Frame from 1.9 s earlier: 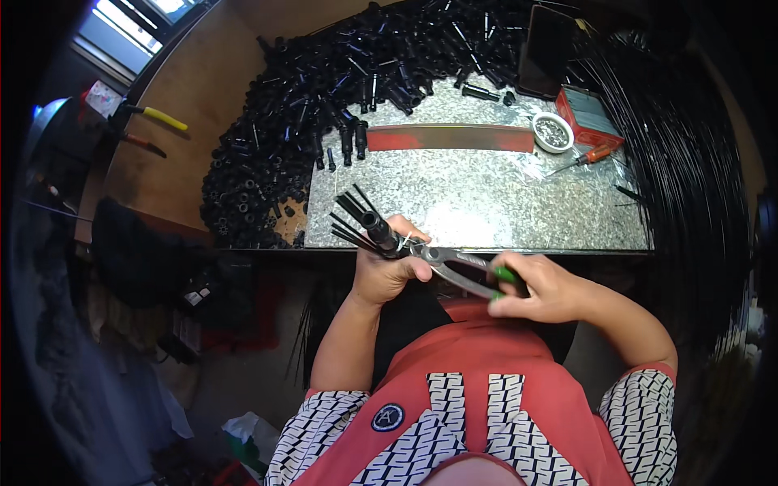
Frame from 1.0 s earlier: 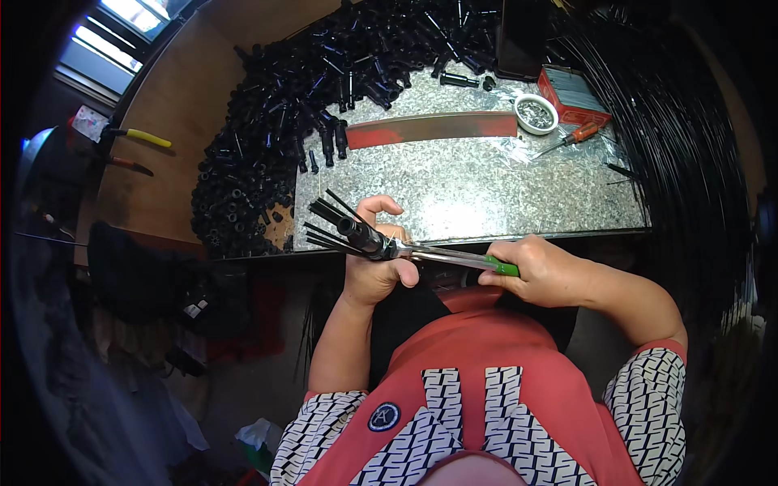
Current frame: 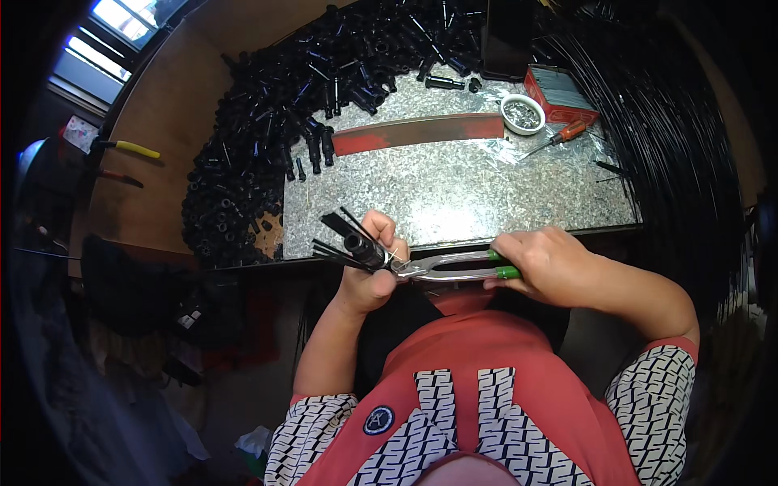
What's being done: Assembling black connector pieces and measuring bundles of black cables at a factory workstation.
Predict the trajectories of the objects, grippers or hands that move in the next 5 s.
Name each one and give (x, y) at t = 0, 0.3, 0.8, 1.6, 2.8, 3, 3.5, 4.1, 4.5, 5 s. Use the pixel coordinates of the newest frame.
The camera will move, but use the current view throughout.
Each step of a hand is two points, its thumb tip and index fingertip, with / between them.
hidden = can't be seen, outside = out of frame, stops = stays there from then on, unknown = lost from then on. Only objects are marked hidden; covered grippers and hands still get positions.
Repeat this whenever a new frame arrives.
green-handled steel pincers: (459, 265) (470, 224) (454, 228) (479, 306) (474, 285) (472, 256) (459, 264) (460, 254) (511, 101) (470, 104)
bundle of black umbrella ribs with connector: (363, 249) (336, 249) (341, 251) (366, 288) (372, 261) (380, 256) (366, 247) (371, 246) (362, 249) (346, 262)
left hand: (390, 289)/(382, 240) (358, 286)/(368, 248) (384, 289)/(376, 249) (401, 326)/(410, 260) (412, 316)/(428, 255) (424, 304)/(429, 240) (409, 292)/(417, 231) (420, 277)/(413, 229) (410, 272)/(394, 243) (387, 285)/(384, 256)
right hand: (498, 277)/(513, 251) (514, 254)/(531, 229) (514, 205)/(528, 202) (527, 342)/(524, 323) (520, 316)/(516, 306) (527, 273)/(502, 227) (503, 284)/(481, 261) (492, 265)/(496, 252) (539, 127)/(543, 122) (513, 112)/(512, 111)

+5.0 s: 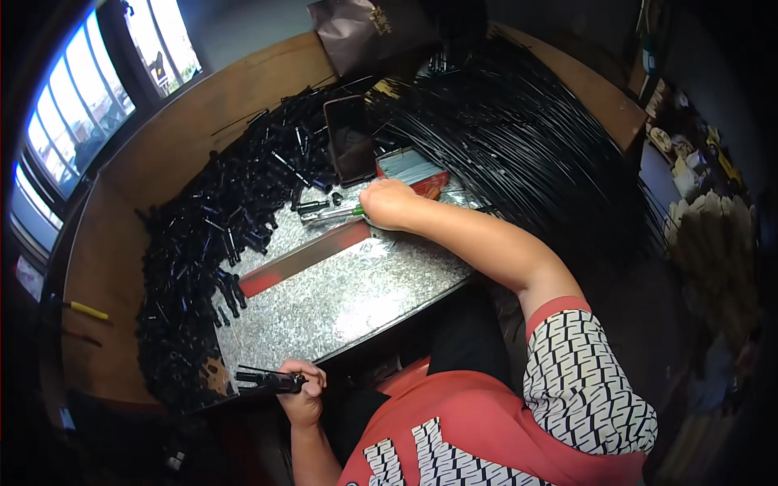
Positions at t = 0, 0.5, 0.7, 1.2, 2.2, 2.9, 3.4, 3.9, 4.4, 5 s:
green-handled steel pincers: (338, 216) (326, 202) (303, 253) (338, 323) (358, 308) (322, 343) (338, 366) (344, 358) stops
bundle of black umbrella ribs with connector: (278, 383) (278, 380) (285, 378) (308, 364) (305, 366) (262, 392) (265, 389) (270, 383) stops
left hand: (314, 390)/(308, 369) (317, 385)/(288, 341) (329, 374)/(286, 333) (354, 375)/(302, 326) (336, 387)/(301, 330) (293, 414)/(282, 347) (301, 413)/(301, 353) (309, 405)/(305, 347) (321, 393)/(307, 343) (325, 389)/(306, 345)
right hand: (374, 208)/(374, 206) (365, 212)/(363, 207) (328, 276)/(333, 273) (329, 365)/(322, 358) (328, 366)/(327, 364) (352, 375)/(331, 349) (375, 353)/(330, 345) (380, 347)/(333, 334) (381, 337)/(336, 331) (380, 339)/(333, 332)

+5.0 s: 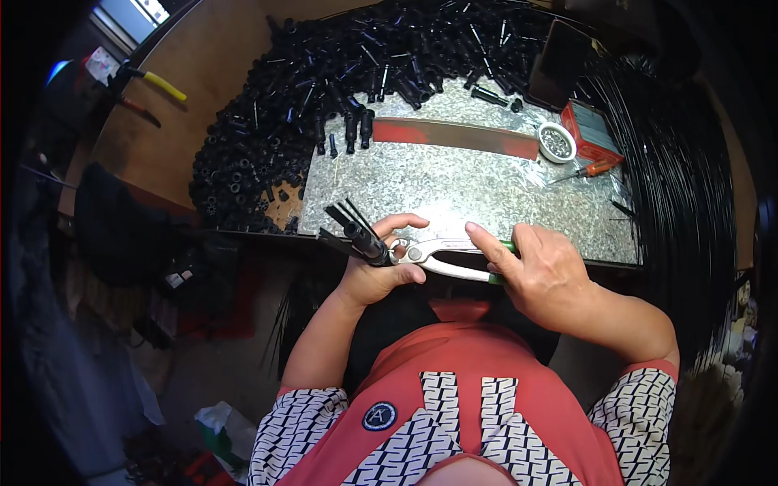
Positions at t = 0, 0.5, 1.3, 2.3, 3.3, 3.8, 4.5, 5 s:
green-handled steel pincers: (457, 258) (464, 267) (500, 209) (561, 201) stops
bundle of black umbrella ribs with connector: (363, 241) (368, 251) (304, 226) (580, 251) (493, 247) (510, 265) (502, 238) (506, 223)
left hand: (426, 283)/(423, 224) (417, 296)/(427, 233) (264, 242)/(347, 186) (468, 381)/(499, 305) (537, 191)/(491, 88) (569, 184)/(559, 155) (489, 136)/(489, 141) (320, 130)/(321, 123)
right hand: (507, 265)/(476, 228) (523, 274)/(488, 242) (515, 252)/(518, 199) (664, 264)/(623, 235) (463, 303)/(472, 300) (554, 216)/(516, 208) (499, 183)/(487, 186) (519, 154)/(531, 158)

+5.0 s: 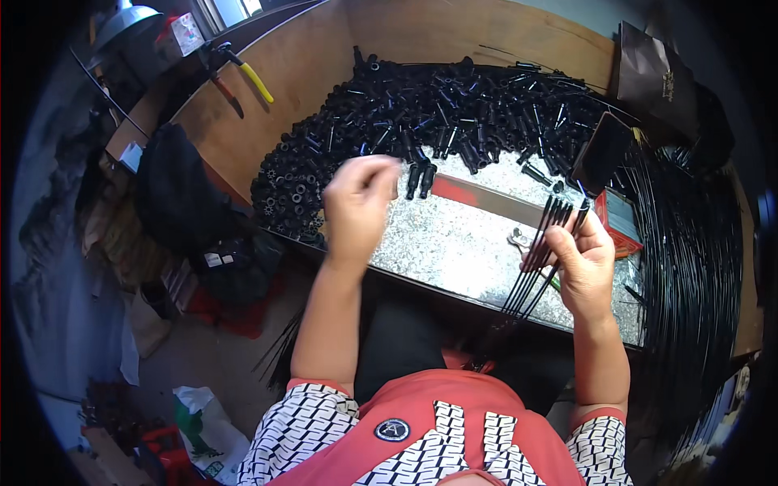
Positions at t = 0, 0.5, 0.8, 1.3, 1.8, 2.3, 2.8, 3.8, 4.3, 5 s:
bundle of black umbrella ribs with connector: (528, 286) (529, 278) (519, 281) (512, 275) (514, 281) (511, 280) (519, 283) (491, 281) (476, 282) (449, 275)
small round black plastic cap: hidden hidden (409, 180) (501, 184) (504, 185) (502, 190) (510, 197) (473, 193) (462, 200) (437, 245)
left hand: (392, 173)/(393, 167) (339, 219)/(334, 209) (405, 188)/(414, 167) (490, 198)/(502, 169) (501, 202)/(512, 170) (491, 199)/(507, 177) (500, 212)/(518, 182) (486, 211)/(488, 184) (485, 208)/(477, 193) (462, 246)/(458, 241)
right hand: (550, 230)/(559, 235) (548, 222)/(558, 231) (525, 231)/(533, 235) (512, 224)/(519, 224) (506, 226)/(511, 225) (507, 219)/(499, 225) (520, 225)/(489, 242) (475, 242)/(488, 235) (463, 231)/(497, 221) (546, 287)/(562, 278)

